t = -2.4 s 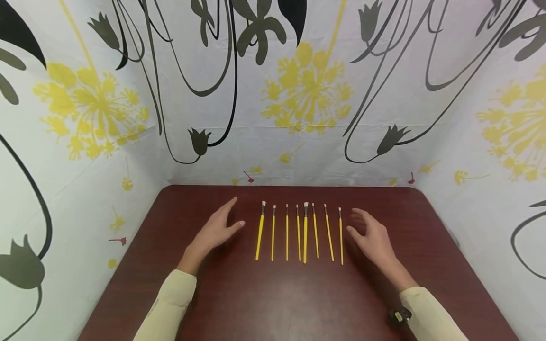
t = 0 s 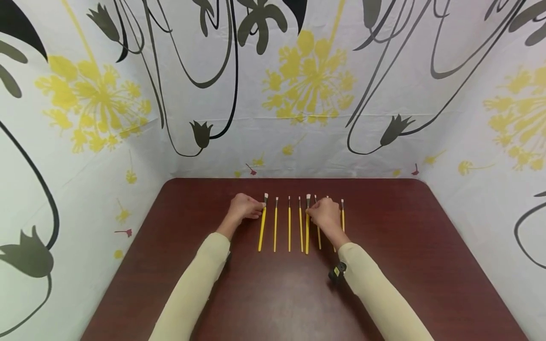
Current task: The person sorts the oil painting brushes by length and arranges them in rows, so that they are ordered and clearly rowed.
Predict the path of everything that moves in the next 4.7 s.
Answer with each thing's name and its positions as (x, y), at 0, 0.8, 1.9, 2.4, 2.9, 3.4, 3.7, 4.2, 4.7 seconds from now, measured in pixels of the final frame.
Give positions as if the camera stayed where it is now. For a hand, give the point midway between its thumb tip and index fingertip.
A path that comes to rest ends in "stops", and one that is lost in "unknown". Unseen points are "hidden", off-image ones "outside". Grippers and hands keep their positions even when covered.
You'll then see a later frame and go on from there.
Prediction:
thick yellow paintbrush: (263, 223) (263, 223) (262, 222) (261, 218) (255, 207) (251, 199) stops
thick yellow paintbrush: (308, 224) (307, 224) (307, 224) (303, 216) (288, 207) (276, 202) (270, 201) (260, 200) (257, 201)
left hand: (268, 206) (271, 209) (270, 209) (269, 203) (264, 191) (259, 186) (258, 187) stops
right hand: (313, 214) (311, 213) (311, 213) (308, 202) (294, 194) (281, 190) (275, 190) (265, 189) (263, 193)

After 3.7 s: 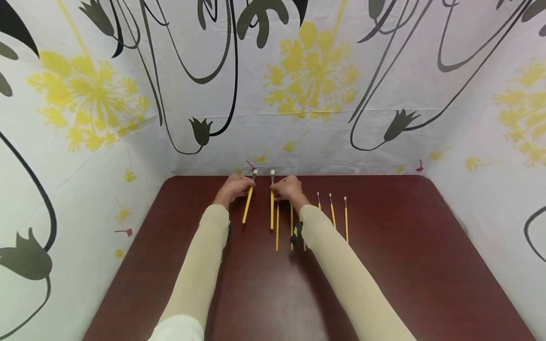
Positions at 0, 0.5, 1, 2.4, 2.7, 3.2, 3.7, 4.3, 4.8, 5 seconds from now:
thick yellow paintbrush: (272, 200) (262, 199) stops
left hand: (259, 185) (256, 186) (256, 188) (257, 191) (256, 190) (257, 188) (255, 181) (282, 206) (284, 212) (284, 216)
right hand: (277, 188) (266, 188) (265, 191) (269, 192) (266, 192) (269, 190) (282, 190) (309, 208) (308, 214) (308, 214)

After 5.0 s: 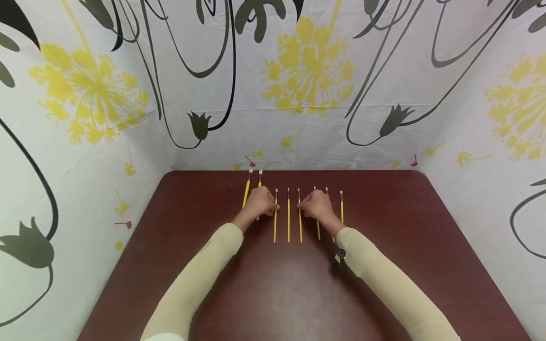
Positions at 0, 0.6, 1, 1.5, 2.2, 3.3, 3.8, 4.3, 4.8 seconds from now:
thin yellow paintbrush: (276, 216) (274, 215) (273, 216) (272, 218) (278, 215) (236, 238) (231, 246) stops
thin yellow paintbrush: (300, 216) (300, 215) (302, 215) (301, 215) (297, 217) (264, 244) (257, 252) stops
left hand: (281, 209) (284, 207) (282, 205) (283, 207) (285, 203) (244, 225) (240, 235) (239, 239) (240, 240)
right hand: (305, 208) (303, 208) (306, 208) (304, 208) (299, 207) (268, 231) (260, 240) stops

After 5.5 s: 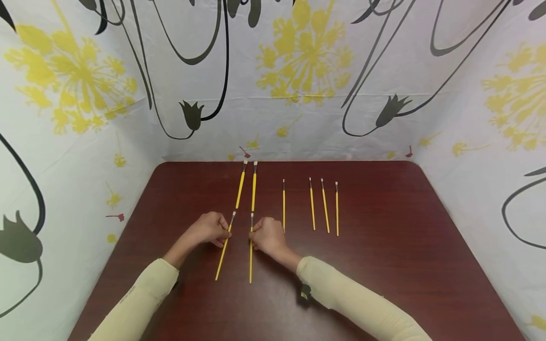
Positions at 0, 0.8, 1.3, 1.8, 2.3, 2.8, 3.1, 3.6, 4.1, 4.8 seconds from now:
thin yellow paintbrush: (225, 245) (230, 244) (236, 220) stops
left hand: (234, 234) (236, 232) (234, 218) (253, 200) (278, 195) (287, 194) stops
right hand: (256, 234) (255, 233) (260, 232) (282, 220) (311, 204) (318, 194) stops

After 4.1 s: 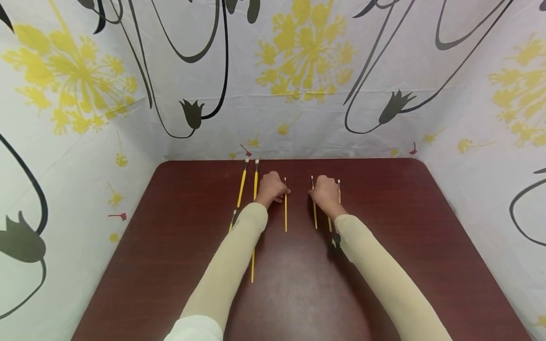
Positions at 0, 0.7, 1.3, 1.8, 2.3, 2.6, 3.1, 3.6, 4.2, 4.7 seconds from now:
thin yellow paintbrush: (286, 205) (284, 204) (283, 204) (283, 202) (283, 211) (279, 224) (269, 237) (272, 243) stops
thin yellow paintbrush: (314, 203) (315, 203) (314, 202) (305, 205) (301, 212) (299, 222) (294, 238) (291, 244) (295, 246) (296, 246)
left hand: (293, 191) (290, 190) (290, 191) (290, 189) (292, 196) (287, 207) (278, 221) (277, 227) (280, 231) (280, 231)
right hand: (317, 192) (319, 191) (315, 193) (307, 193) (303, 199) (302, 208) (297, 223) (294, 229) (298, 232) (299, 233)

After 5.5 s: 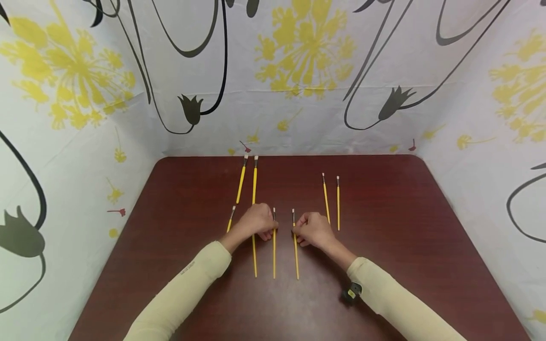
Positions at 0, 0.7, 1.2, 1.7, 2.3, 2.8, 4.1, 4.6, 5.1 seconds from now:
left hand: (279, 229) (280, 228) (281, 214) (276, 191) (292, 184) (312, 183) (334, 187) stops
right hand: (299, 230) (298, 231) (301, 230) (325, 213) (346, 197) (349, 189) (343, 189) stops

